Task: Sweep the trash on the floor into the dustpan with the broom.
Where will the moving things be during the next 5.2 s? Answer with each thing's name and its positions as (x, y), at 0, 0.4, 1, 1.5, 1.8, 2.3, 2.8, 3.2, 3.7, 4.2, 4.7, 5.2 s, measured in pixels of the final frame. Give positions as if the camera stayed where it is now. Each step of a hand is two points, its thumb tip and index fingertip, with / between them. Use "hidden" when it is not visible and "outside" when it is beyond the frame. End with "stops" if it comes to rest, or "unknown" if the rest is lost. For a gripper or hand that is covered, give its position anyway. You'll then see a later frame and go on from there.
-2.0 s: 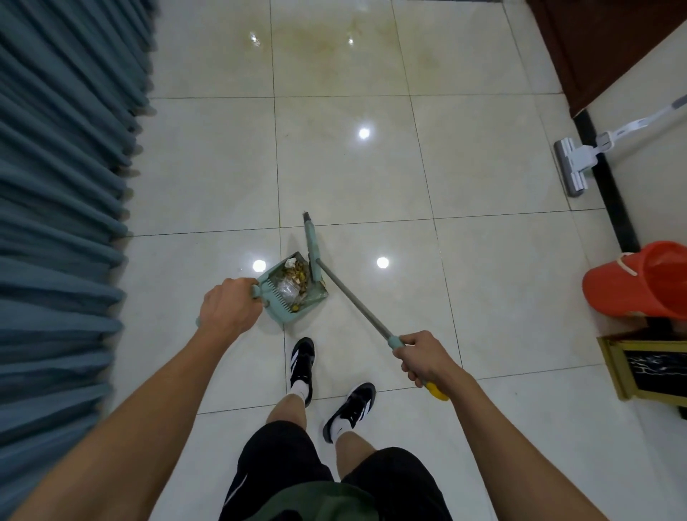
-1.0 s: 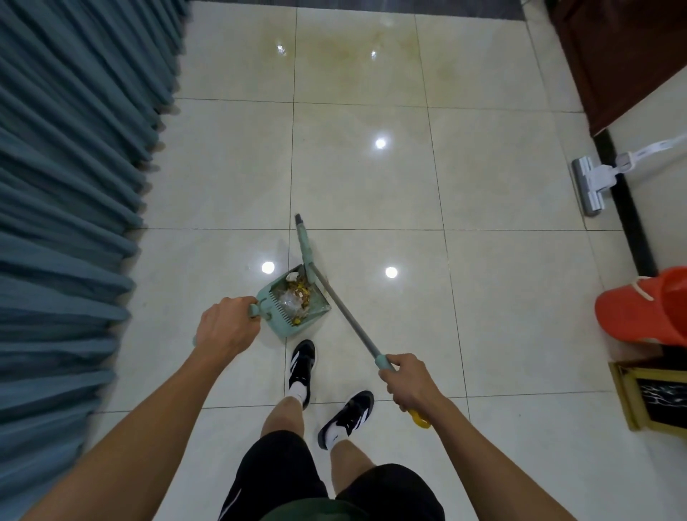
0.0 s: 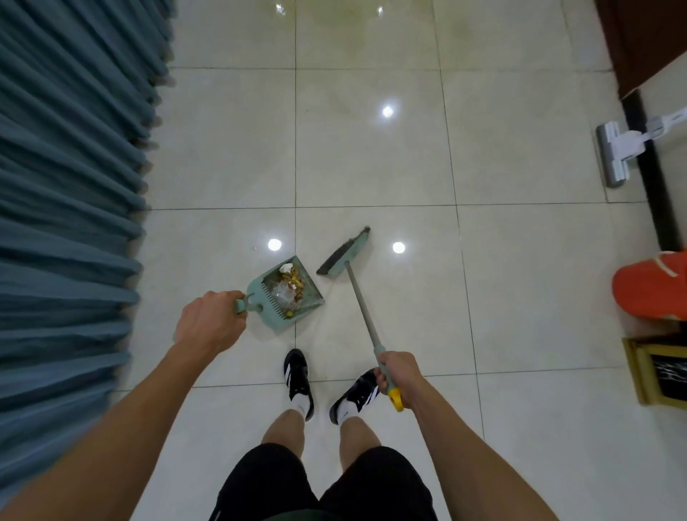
green broom with yellow handle tip: (360, 300) (366, 288) (373, 281) (348, 298) (335, 308) (346, 293) (324, 316) (330, 294) (302, 279) (336, 316) (363, 328) (352, 331)
green long-handled dustpan: (282, 295) (290, 285) (288, 266) (283, 267) (274, 273) (260, 280) (258, 280) (249, 293) (231, 310) (246, 325) (274, 340) (266, 346)
pile of wrappers and crumpled plastic trash: (287, 289) (294, 279) (293, 260) (286, 262) (277, 270) (261, 276) (260, 274) (251, 288) (234, 302) (249, 318) (277, 332) (268, 341)
small yellow wrapper scrap: (335, 267) (335, 267) (335, 267) (324, 270) (317, 272) (314, 291) stops
left hand: (239, 308)/(242, 307) (250, 289)/(253, 288) (251, 270)/(256, 273) (254, 276)/(258, 277) (243, 279)/(249, 281) (227, 286)/(231, 286) (227, 285)/(232, 283) (211, 303)/(214, 307) (182, 329)/(182, 335) (195, 335)/(194, 346) (218, 352)/(218, 360) (220, 353)/(222, 357)
right hand: (380, 360)/(377, 366) (393, 355)/(389, 360) (402, 349)/(402, 338) (381, 369)/(383, 356) (381, 379)/(373, 371) (383, 364)/(385, 357) (369, 387)/(369, 375) (372, 362)/(371, 355) (324, 329)/(328, 323) (369, 371)/(371, 359) (404, 386)/(397, 370) (380, 383)/(377, 376)

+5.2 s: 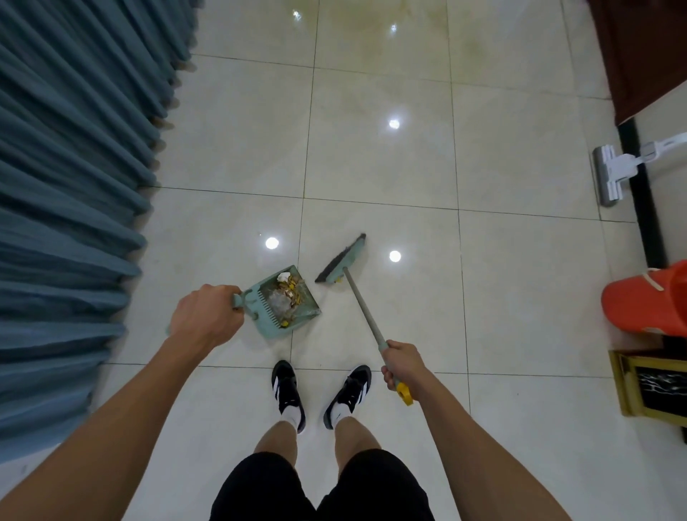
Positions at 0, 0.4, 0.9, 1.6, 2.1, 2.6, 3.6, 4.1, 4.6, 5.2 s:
green broom with yellow handle tip: (361, 301) (373, 290) (366, 292) (332, 310) (334, 308) (322, 297) (299, 298) (325, 319) (291, 321) (435, 296)
green long-handled dustpan: (280, 303) (284, 296) (286, 292) (271, 303) (268, 303) (249, 309) (235, 310) (230, 313) (237, 309) (349, 282)
pile of wrappers and crumpled plastic trash: (283, 298) (288, 290) (288, 286) (275, 296) (270, 296) (251, 304) (238, 302) (233, 308) (240, 304) (355, 277)
left hand: (237, 304)/(238, 309) (245, 291)/(248, 293) (258, 294)/(259, 294) (235, 300)/(236, 301) (232, 303)/(232, 305) (204, 306)/(206, 313) (191, 306)/(194, 308) (188, 307)/(190, 311) (202, 298)/(202, 302) (302, 268)/(304, 272)
right hand: (386, 350)/(382, 345) (402, 362)/(404, 350) (391, 358)/(390, 349) (394, 376)/(386, 365) (370, 370)/(368, 363) (370, 359)/(373, 347) (355, 349)/(351, 348) (361, 381)/(360, 378) (341, 389)/(335, 392) (456, 371)/(453, 361)

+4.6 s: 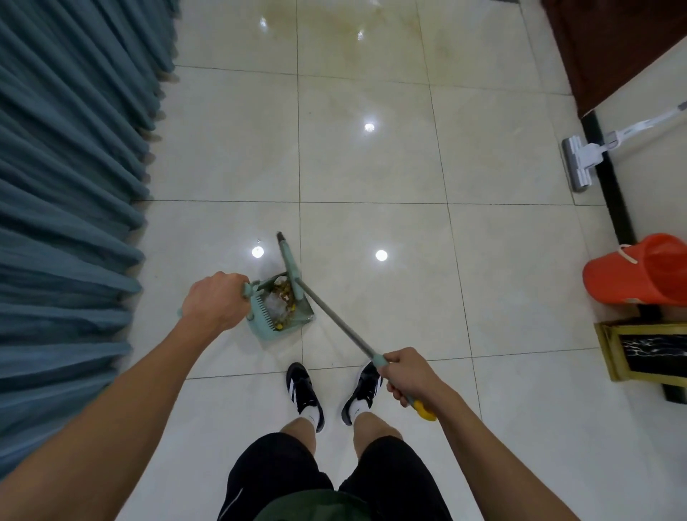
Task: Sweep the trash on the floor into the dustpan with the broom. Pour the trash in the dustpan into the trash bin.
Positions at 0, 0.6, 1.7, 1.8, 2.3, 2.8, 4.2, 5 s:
green broom with yellow handle tip: (331, 314) (459, 278) outside outside outside outside outside outside
green long-handled dustpan: (277, 307) (382, 272) (676, 195) outside outside outside outside outside
pile of wrappers and crumpled plastic trash: (279, 302) (387, 267) (685, 195) outside outside outside outside outside
left hand: (243, 299)/(243, 303) (339, 262)/(342, 266) (653, 164)/(650, 169) (678, 149)/(673, 154) outside outside outside outside
right hand: (386, 371)/(380, 375) (486, 344)/(481, 336) outside outside outside outside outside outside

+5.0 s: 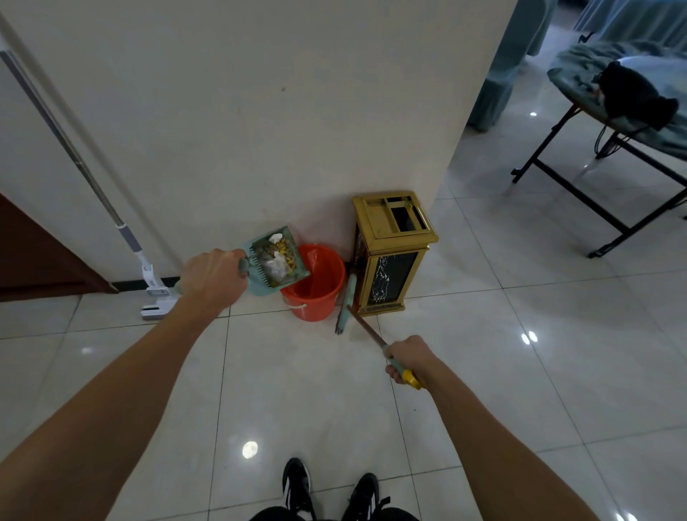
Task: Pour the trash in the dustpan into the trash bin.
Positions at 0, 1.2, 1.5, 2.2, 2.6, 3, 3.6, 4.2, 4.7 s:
green long-handled dustpan: (273, 262) (265, 255) (264, 256) (260, 249) (267, 251) (269, 252) (280, 250) stops
pile of wrappers and crumpled plastic trash: (278, 258) (285, 260) (290, 264) (286, 262) (285, 261) (284, 260) (291, 260) (300, 267) (313, 293)
left hand: (237, 268)/(234, 265) (253, 276)/(255, 270) (251, 283)/(256, 276) (261, 273)/(265, 268) (265, 277)/(271, 274) (277, 286)/(282, 282) (286, 289)/(289, 286) (279, 287)/(286, 286) (286, 282)/(289, 284)
right hand: (390, 356)/(393, 356) (381, 361)/(383, 366) (381, 363)/(383, 368) (384, 365)/(386, 368) (383, 365)/(385, 368) (385, 368)/(387, 372) (387, 371)/(388, 375) stops

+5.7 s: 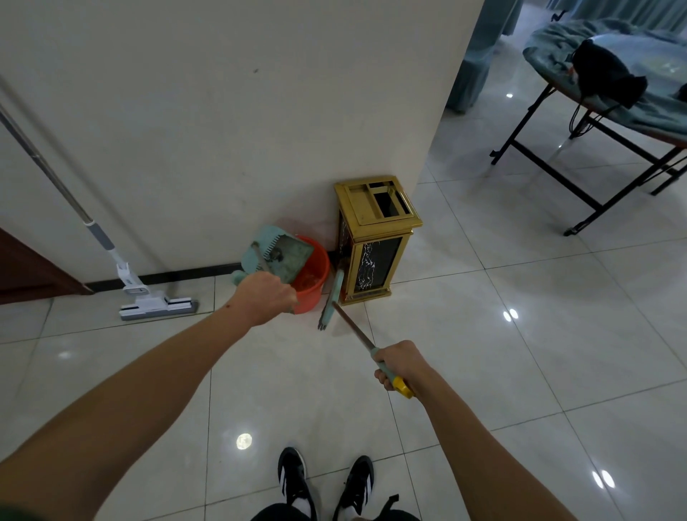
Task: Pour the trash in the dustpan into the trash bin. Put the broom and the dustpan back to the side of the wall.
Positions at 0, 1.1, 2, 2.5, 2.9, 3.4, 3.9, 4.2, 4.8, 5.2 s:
green broom with yellow handle tip: (352, 324) (354, 324) (333, 389) (301, 497) (303, 449) (284, 402) (254, 385) (237, 389) (245, 388) (264, 384)
green long-handled dustpan: (277, 256) (283, 267) (237, 354) (209, 499) (228, 454) (276, 402) (239, 398) (231, 390) (245, 383) (254, 381)
left hand: (277, 295)/(278, 295) (286, 319)/(282, 316) (194, 412)/(194, 404) outside outside/(229, 513) (272, 450)/(267, 440) (247, 428)/(245, 418) (261, 415)/(251, 400) (272, 416)/(256, 401) (281, 414)/(265, 401)
right hand: (378, 357)/(379, 362) (379, 354)/(380, 357) (351, 415)/(352, 416) outside (341, 481)/(347, 491) (324, 422)/(328, 425) (288, 399)/(292, 403) (269, 397)/(273, 403) (282, 404)/(287, 409) (303, 402)/(306, 404)

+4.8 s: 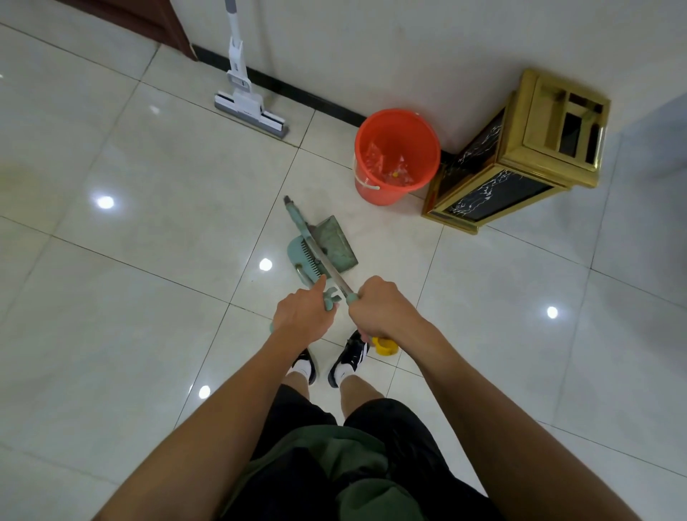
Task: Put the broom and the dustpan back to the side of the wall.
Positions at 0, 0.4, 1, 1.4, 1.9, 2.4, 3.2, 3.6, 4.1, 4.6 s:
green broom with yellow handle tip: (328, 266) (349, 275) (353, 278) (353, 282) (331, 278) (321, 276) (310, 272) (302, 274) (283, 231) (298, 146)
green long-handled dustpan: (320, 252) (329, 255) (320, 244) (301, 237) (299, 230) (293, 224) (287, 218) (283, 217) (272, 205) (309, 179)
left hand: (332, 299)/(322, 274) (341, 302)/(330, 279) (325, 295)/(321, 272) (317, 292)/(308, 270) (321, 301)/(310, 266) (321, 299)/(317, 263) (312, 302)/(318, 278) (301, 297)/(311, 271) (281, 249)/(290, 220) (293, 163)/(288, 161)
right hand: (358, 306)/(359, 312) (381, 318)/(381, 320) (392, 319)/(385, 321) (389, 324)/(381, 319) (368, 317)/(361, 317) (345, 324)/(346, 318) (322, 336)/(337, 325) (308, 318)/(320, 318) (290, 225)/(279, 233) (323, 124)/(309, 109)

